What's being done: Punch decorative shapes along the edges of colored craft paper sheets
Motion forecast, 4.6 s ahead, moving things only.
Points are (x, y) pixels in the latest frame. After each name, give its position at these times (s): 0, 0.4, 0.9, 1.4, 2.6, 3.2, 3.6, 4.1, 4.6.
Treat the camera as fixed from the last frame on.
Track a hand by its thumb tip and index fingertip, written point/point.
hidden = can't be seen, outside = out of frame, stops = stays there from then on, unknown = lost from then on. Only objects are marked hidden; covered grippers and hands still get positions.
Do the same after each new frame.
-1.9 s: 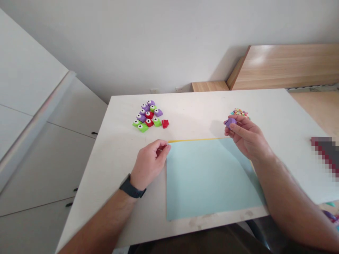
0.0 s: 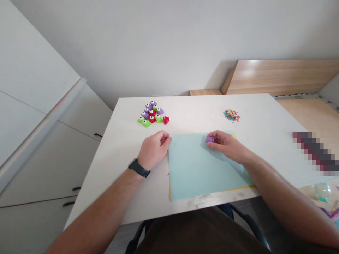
purple craft punch: (210, 140) (216, 133) (190, 124) (183, 131) (182, 136) stops
light blue paper sheet: (208, 163) (215, 164) (217, 164) (216, 163) stops
left hand: (172, 138)/(171, 140) (179, 137)/(178, 139) (181, 138)/(180, 139) (181, 139)/(180, 139) (181, 139)/(177, 136) (181, 139)/(178, 136) stops
right hand: (208, 144)/(208, 140) (215, 138)/(213, 132) (187, 130)/(188, 121) (184, 136)/(181, 128) (182, 140)/(178, 132) (182, 140)/(177, 133) stops

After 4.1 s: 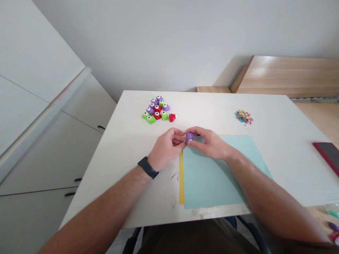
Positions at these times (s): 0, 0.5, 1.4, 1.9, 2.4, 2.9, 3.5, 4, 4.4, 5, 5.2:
purple craft punch: (190, 137) (190, 137) (188, 136) (192, 134) (194, 133) (193, 136) (193, 136) (192, 136) (192, 137) (197, 135) (197, 136)
right hand: (190, 143)/(185, 135) (188, 142)/(185, 136) (187, 142)/(184, 134) (192, 140)/(188, 131) (194, 139)/(189, 132) (193, 141)/(188, 133) (191, 141)/(188, 136) (190, 141)/(188, 136) (191, 142)/(187, 135) (196, 141)/(192, 134) (197, 141)/(192, 135)

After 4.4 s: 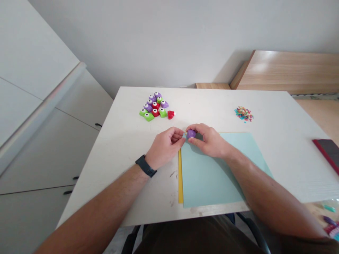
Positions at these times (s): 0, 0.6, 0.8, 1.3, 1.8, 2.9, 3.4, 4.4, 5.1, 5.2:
purple craft punch: (191, 134) (196, 133) (196, 133) (195, 133) (196, 133) (199, 132) (200, 133) (200, 133) (200, 133) (202, 130)
right hand: (190, 140)/(186, 133) (195, 138)/(191, 132) (196, 139)/(191, 132) (194, 138)/(191, 133) (194, 138)/(191, 134) (199, 137)/(195, 132) (200, 139)/(196, 133) (199, 138)/(195, 134) (200, 138)/(195, 132) (201, 134)/(197, 129)

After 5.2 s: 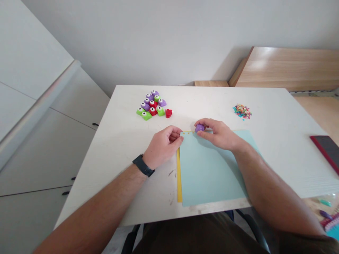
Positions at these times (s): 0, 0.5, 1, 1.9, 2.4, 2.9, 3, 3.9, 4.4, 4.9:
purple craft punch: (200, 128) (216, 114) (220, 113) (228, 108) (224, 112) (224, 113) (223, 116) (227, 111) (228, 114) (228, 109)
left hand: (184, 138)/(182, 135) (184, 139)/(183, 136) (186, 145)/(188, 145) (186, 148)/(189, 148) stops
right hand: (199, 132)/(195, 127) (217, 110)/(213, 113) (222, 107)/(217, 113) (237, 98)/(221, 113) (225, 105)/(220, 115) (223, 111)/(222, 115) (224, 112)/(222, 116) (229, 109)/(228, 111) (230, 111)/(229, 113) (232, 102)/(231, 110)

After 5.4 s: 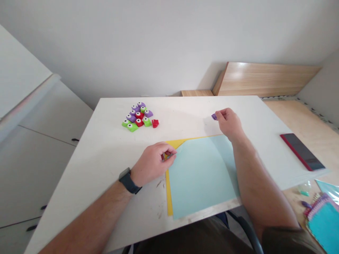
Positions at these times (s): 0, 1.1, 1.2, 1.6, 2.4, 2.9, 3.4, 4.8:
purple craft punch: (215, 116) hidden hidden hidden (216, 123) stops
right hand: (217, 112)/(217, 115) (218, 125)/(211, 123) (218, 125)/(211, 123) (216, 126)/(212, 124) (212, 123)/(211, 125) stops

